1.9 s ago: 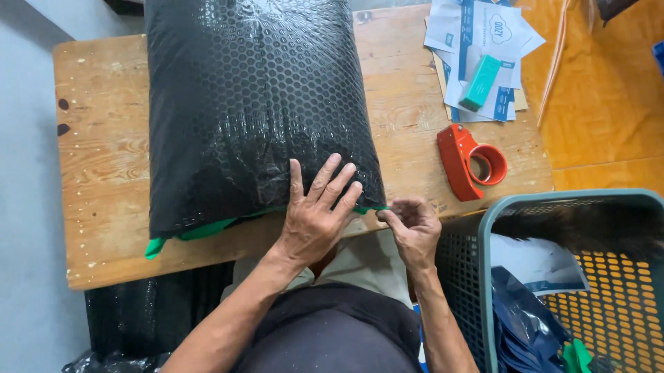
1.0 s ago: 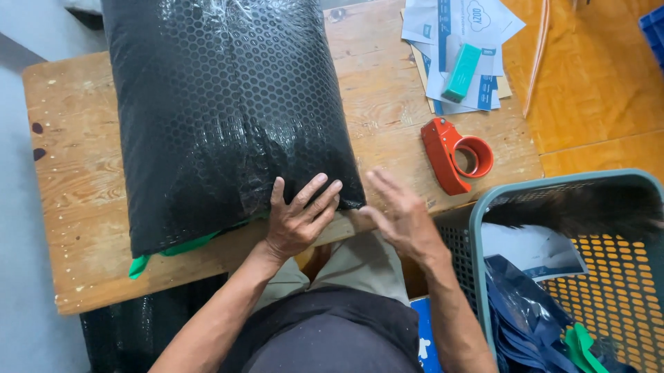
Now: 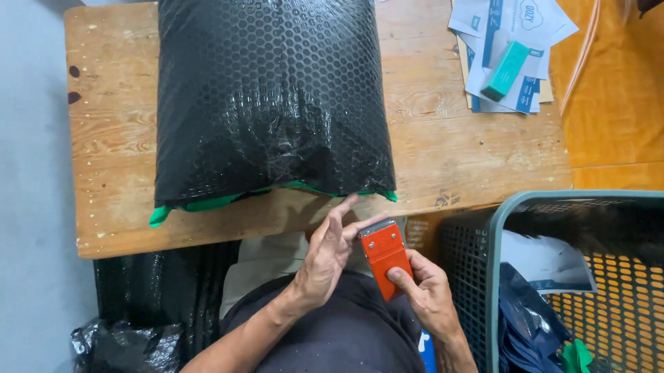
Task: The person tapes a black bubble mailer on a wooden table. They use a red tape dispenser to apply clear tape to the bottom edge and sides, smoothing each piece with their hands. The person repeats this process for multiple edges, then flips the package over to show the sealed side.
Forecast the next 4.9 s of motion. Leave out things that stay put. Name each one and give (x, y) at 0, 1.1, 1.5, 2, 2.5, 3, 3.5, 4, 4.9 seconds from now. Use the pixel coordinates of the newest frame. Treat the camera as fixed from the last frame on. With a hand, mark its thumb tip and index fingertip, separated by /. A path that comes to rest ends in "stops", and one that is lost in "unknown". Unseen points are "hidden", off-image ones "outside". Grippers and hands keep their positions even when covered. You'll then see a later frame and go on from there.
red tape dispenser: (387, 257) (355, 286) (350, 282) (347, 278) (344, 260) (416, 253) (480, 143) (481, 151) (481, 151)
piece of clear tape: hidden hidden hidden hidden hidden hidden (352, 222) (338, 225) (386, 272)
left hand: (332, 217)/(360, 196) (313, 223)/(314, 211) (306, 222)/(303, 206) (311, 235)/(309, 215) (360, 289)/(376, 275) (396, 316)/(404, 295) (307, 225)/(334, 194) (277, 218)/(327, 190) (373, 266)/(360, 206)
right hand: (392, 269)/(384, 257) (344, 314)/(363, 297) (341, 310)/(361, 299) (339, 306)/(355, 298) (355, 291)/(359, 293) (395, 271)/(411, 269) (450, 158)/(488, 151) (363, 256)/(386, 248) (399, 292)/(398, 293)

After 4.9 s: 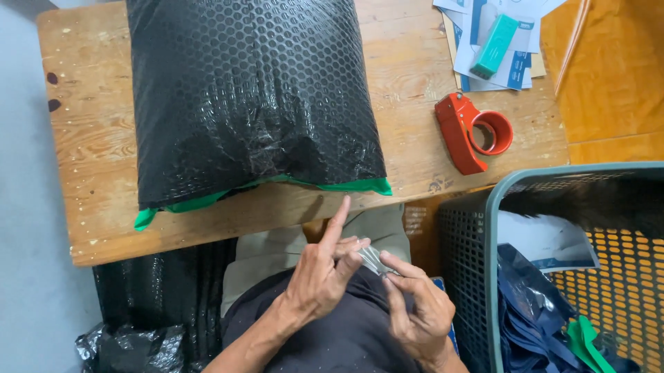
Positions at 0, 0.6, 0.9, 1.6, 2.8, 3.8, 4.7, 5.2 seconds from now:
black bubble mailer: (253, 85) (253, 85) (257, 88) (253, 74) (247, 68) (251, 61) (250, 56) (252, 55)
piece of clear tape: (373, 260) (422, 259) (407, 229) (391, 200) (366, 186) (367, 173) (372, 170) (368, 167)
left hand: (356, 255)/(346, 196) (367, 235)/(340, 191) (392, 207)/(378, 172) (387, 183)/(368, 181) (354, 168)/(360, 164) (364, 160)/(361, 164) (367, 161)/(369, 167) (366, 159)/(369, 154)
right hand: (388, 280)/(387, 281) (439, 259)/(440, 267) (430, 247)/(427, 232) (399, 221)/(397, 202) (378, 205)/(376, 184) (373, 189)/(372, 164) (387, 177)/(371, 157) (365, 170)/(368, 170)

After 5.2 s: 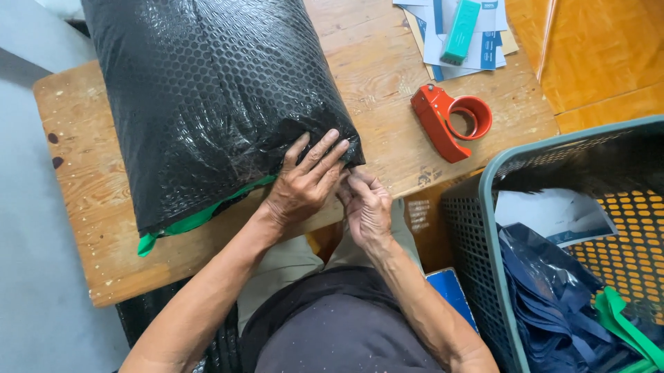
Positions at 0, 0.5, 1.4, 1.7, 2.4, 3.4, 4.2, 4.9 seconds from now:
black bubble mailer: (218, 90) (217, 89) (210, 88) (209, 89) (210, 98) (207, 97) (209, 97) (215, 96)
piece of clear tape: (351, 174) (349, 173) (355, 186) (351, 183) (334, 178) (334, 164) (333, 159) (338, 159)
left hand: (341, 169)/(343, 163) (345, 166)/(344, 165) (344, 174)/(341, 174) (340, 177)/(344, 171) (329, 180)/(335, 166) (326, 166)/(304, 150) (315, 157)/(274, 128) (312, 157)/(277, 125)
right hand: (348, 177)/(352, 177) (348, 180)/(354, 164) (349, 189)/(343, 192) (347, 184)/(341, 188) (336, 193)/(337, 187) (336, 171)/(347, 155) (322, 156)/(340, 141) (326, 160)/(338, 145)

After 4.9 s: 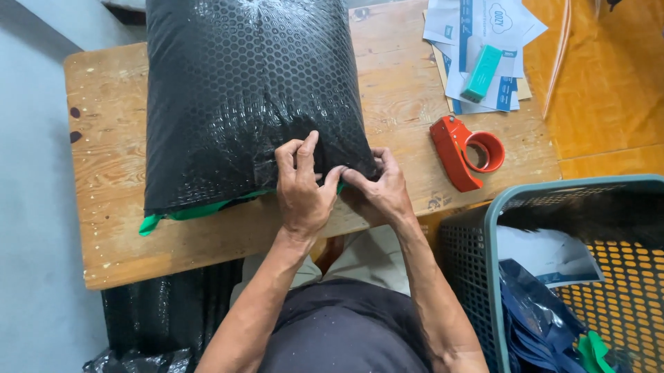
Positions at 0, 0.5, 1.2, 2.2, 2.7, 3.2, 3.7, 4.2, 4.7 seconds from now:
left hand: (339, 166)/(313, 131) (341, 164)/(317, 133) (341, 166)/(316, 134) (341, 165)/(316, 135) (341, 165)/(316, 136) (338, 219)/(344, 209) (289, 190)/(320, 166) (331, 173)/(334, 171) (353, 179)/(342, 175)
right hand: (348, 170)/(360, 158) (345, 166)/(354, 162) (360, 163)/(355, 171) (352, 171)/(357, 175) (341, 185)/(360, 172) (370, 171)/(367, 177) (369, 170)/(371, 186) (351, 170)/(354, 171) (349, 171)/(355, 166)

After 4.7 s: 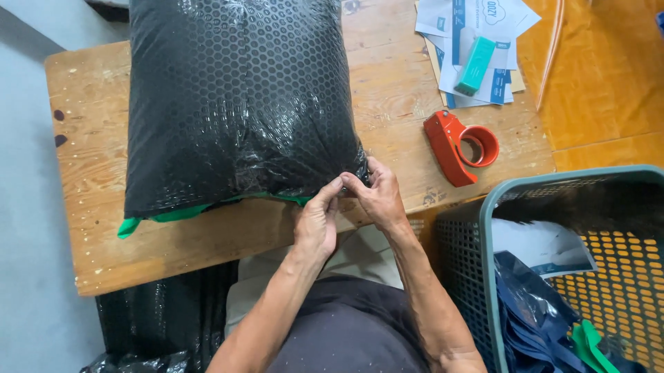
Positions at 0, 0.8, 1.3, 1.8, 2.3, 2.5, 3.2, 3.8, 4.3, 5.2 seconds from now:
black bubble mailer: (241, 95) (243, 95) (244, 94) (241, 95) (239, 91) (254, 93) (285, 93) (287, 89) (284, 92) (288, 95)
left hand: (346, 180)/(335, 176) (337, 176)/(331, 176) (341, 178)/(334, 181) (339, 177)/(327, 176) (328, 190)/(315, 187) (293, 198)/(286, 198) (272, 245)/(224, 189) (257, 213)/(224, 190) (252, 210)/(209, 178) (260, 203)/(237, 196)
right hand: (342, 172)/(348, 166) (337, 186)/(353, 166) (340, 187)/(350, 181) (346, 172)/(353, 171) (327, 172)/(339, 170) (344, 160)/(353, 158) (303, 204)/(314, 153) (274, 211)/(275, 168) (267, 213)/(245, 204) (439, 167)/(462, 164)

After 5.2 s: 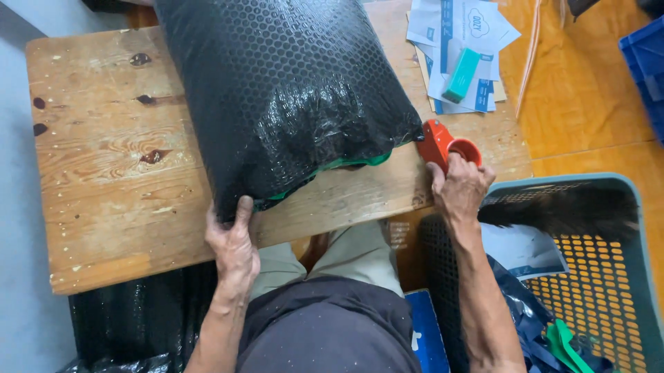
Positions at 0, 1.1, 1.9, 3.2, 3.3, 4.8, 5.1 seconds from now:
black bubble mailer: (285, 88) (292, 100) stops
red tape dispenser: (446, 148) (320, 276) (330, 277) (451, 153) stops
left hand: (252, 195)/(228, 188) (294, 230)/(308, 222) (308, 247)/(316, 231) (280, 254)/(305, 218) (305, 297)/(323, 236) (368, 364)/(396, 342) (331, 248)/(326, 216)
right hand: (427, 168)/(448, 165) (325, 290)/(332, 287) (327, 307)/(349, 294) (400, 203)/(403, 194) (372, 235)/(354, 243) (376, 208)/(365, 206) (399, 205)/(386, 198)

